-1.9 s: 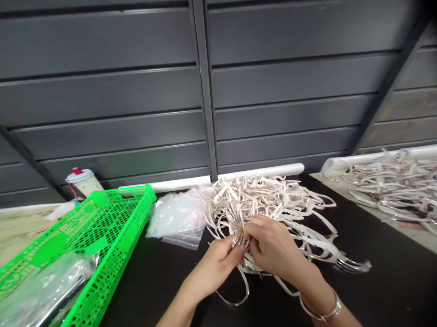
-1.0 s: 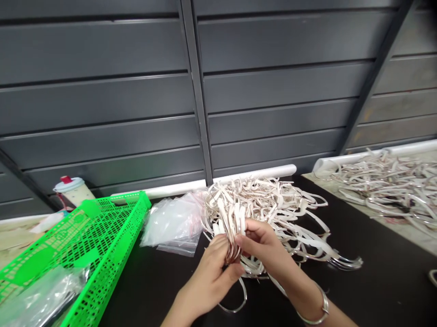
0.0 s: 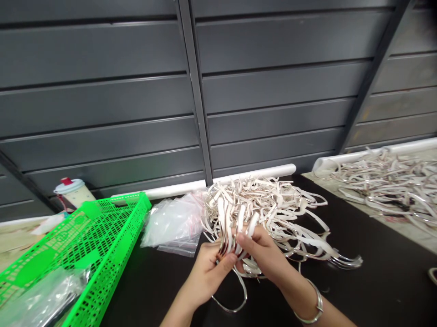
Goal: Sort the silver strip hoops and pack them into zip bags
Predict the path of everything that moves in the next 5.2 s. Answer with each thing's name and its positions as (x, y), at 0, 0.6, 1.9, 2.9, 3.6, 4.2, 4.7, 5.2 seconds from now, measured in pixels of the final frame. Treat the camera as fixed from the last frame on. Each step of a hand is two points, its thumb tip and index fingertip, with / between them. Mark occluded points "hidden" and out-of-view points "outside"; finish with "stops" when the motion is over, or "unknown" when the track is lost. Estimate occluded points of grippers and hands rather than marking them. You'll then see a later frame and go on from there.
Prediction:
bunch of silver strip hoops: (234, 227) (236, 225) (241, 241) (223, 222) (245, 227) (280, 210) (281, 215) (265, 233)
left hand: (238, 253)/(242, 274) (237, 251)/(240, 276) (254, 278)/(249, 276) (229, 239)/(237, 240) (202, 223)/(211, 223) (172, 221)/(173, 223) (170, 225)/(172, 228) (166, 224)/(169, 227)
right hand: (234, 236)/(234, 260) (231, 234)/(226, 247) (247, 209)/(245, 204) (223, 266)/(225, 259) (234, 255)/(235, 268) (263, 227)/(260, 242) (264, 227)/(258, 240) (247, 221)/(241, 230)

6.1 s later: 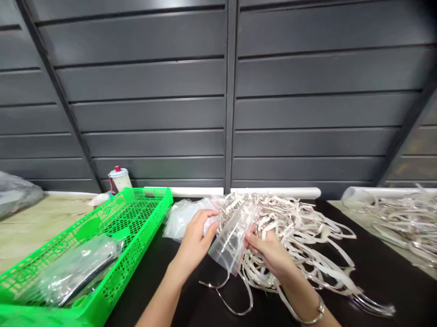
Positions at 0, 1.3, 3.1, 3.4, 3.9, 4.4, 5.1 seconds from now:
bunch of silver strip hoops: (265, 228) (256, 235) hidden (236, 269) (242, 267) (227, 249) (234, 242)
clear zip bag: (232, 238) (227, 281) (217, 263) (234, 266) (242, 259) (227, 237) (234, 241)
left hand: (217, 223)/(221, 217) (221, 236)/(232, 229) (250, 274)/(254, 282) (226, 242)/(226, 252) (228, 236)/(223, 223) (219, 216)/(217, 224) (227, 236)/(222, 246)
right hand: (245, 232)/(249, 238) (230, 258)/(242, 263) unknown

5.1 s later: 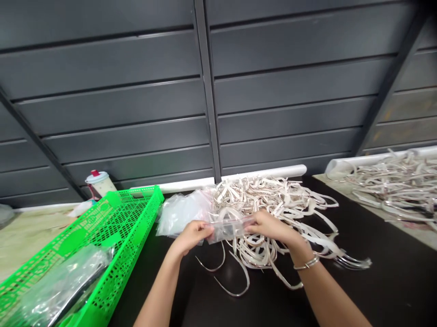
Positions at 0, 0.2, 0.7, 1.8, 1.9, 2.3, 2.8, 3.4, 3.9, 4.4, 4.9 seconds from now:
bunch of silver strip hoops: (227, 231) (228, 230) (231, 231) (240, 247) (239, 250) (151, 247) (52, 284) stops
clear zip bag: (227, 230) (228, 229) (231, 230) (238, 239) (235, 244) (150, 236) (51, 283) stops
silver strip hoop: (236, 285) (236, 285) (236, 285) (236, 285) (236, 285) (236, 285) (236, 285) (236, 285) (233, 262) (230, 219) (236, 204)
silver strip hoop: (214, 264) (214, 264) (214, 264) (214, 264) (214, 264) (214, 264) (214, 264) (214, 264) (229, 258) (227, 219) (249, 203)
left hand: (217, 227)/(214, 238) (214, 224)/(213, 237) (220, 224)/(217, 230) (221, 227)/(217, 213) (221, 229)/(225, 223) (128, 222)/(139, 223) unknown
right hand: (246, 229)/(250, 236) (244, 223)/(249, 233) (243, 213)/(242, 210) (245, 211)/(245, 216) (246, 213)/(246, 216) (249, 219)/(246, 214) (248, 222)/(245, 220) (274, 209)/(268, 209) (276, 209)/(268, 210) (250, 221)/(250, 230) (237, 224)/(251, 230)

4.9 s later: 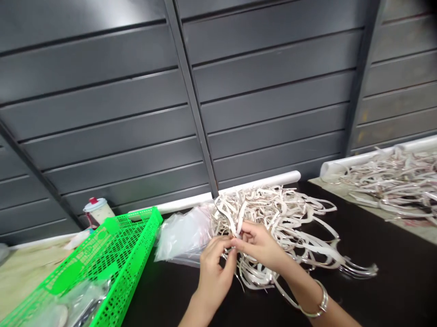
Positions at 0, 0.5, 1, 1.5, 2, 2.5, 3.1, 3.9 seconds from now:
silver strip hoop: (225, 221) (217, 223) (215, 226) (214, 228) (197, 226) (180, 225) (206, 277) (192, 278)
silver strip hoop: (239, 218) (241, 212) (219, 226) (218, 228) (201, 225) (190, 222) hidden hidden
left hand: (234, 248)/(237, 245) (226, 240)/(224, 241) (215, 235)/(220, 239) (206, 232)/(205, 235) (196, 232)/(202, 237) (186, 229)/(193, 234) (207, 272)/(211, 278) (192, 274)/(192, 270)
right hand: (229, 241)/(243, 247) (236, 235)/(240, 242) (225, 247)/(223, 252) (245, 221)/(242, 217) (240, 235)/(239, 236) (255, 287)/(254, 282) (254, 297)/(255, 295) (242, 301)/(245, 309)

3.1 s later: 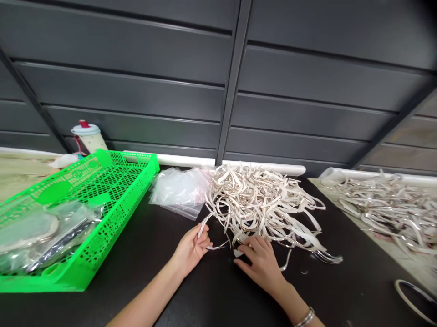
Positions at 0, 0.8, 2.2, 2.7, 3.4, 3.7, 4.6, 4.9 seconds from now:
silver strip hoop: (206, 229) (193, 227) (195, 229) (195, 226) (196, 229) (194, 228) (196, 230) (202, 230)
silver strip hoop: hidden (279, 262) (268, 262) (262, 262) (266, 274) (259, 266) hidden hidden
left hand: (203, 225)/(207, 231) (188, 222)/(190, 220) (191, 223)/(193, 221) (192, 223)/(196, 222) (191, 224)/(195, 223) (189, 224)/(191, 223) (193, 225)/(196, 225) (199, 227)/(203, 227)
right hand: (239, 253)/(240, 251) (232, 254)/(231, 260) (248, 224)/(252, 231) (254, 206)/(257, 193) (266, 266)/(265, 256) (264, 260)/(264, 260) (239, 234)/(235, 234) (242, 239)/(235, 236)

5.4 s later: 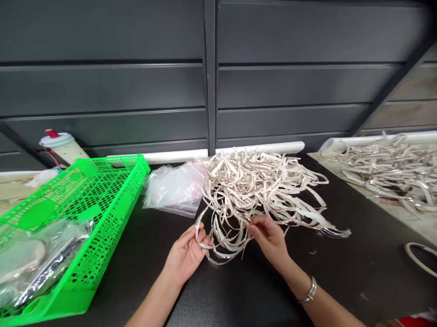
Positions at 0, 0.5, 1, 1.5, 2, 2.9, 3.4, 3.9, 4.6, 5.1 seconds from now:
silver strip hoop: (201, 231) (214, 236) (211, 231) (198, 226) (218, 232) (205, 228) (205, 229) (209, 230) (202, 238) (198, 239)
left hand: (199, 228)/(201, 227) (214, 243)/(218, 240) (217, 245)/(219, 242) (200, 232)/(201, 227) (221, 252)/(227, 241) (202, 231)/(209, 225) (202, 229)/(208, 224) (208, 235)/(215, 231) (200, 231)/(203, 231) (194, 230)/(192, 232)
right hand: (251, 225)/(250, 227) (232, 256)/(229, 262) (231, 256)/(225, 256) (249, 239)/(232, 234) (224, 262)/(218, 262) (271, 218)/(272, 217) (253, 216)/(254, 223) (231, 250)/(231, 254) (245, 243)/(236, 239) (242, 244)/(236, 237)

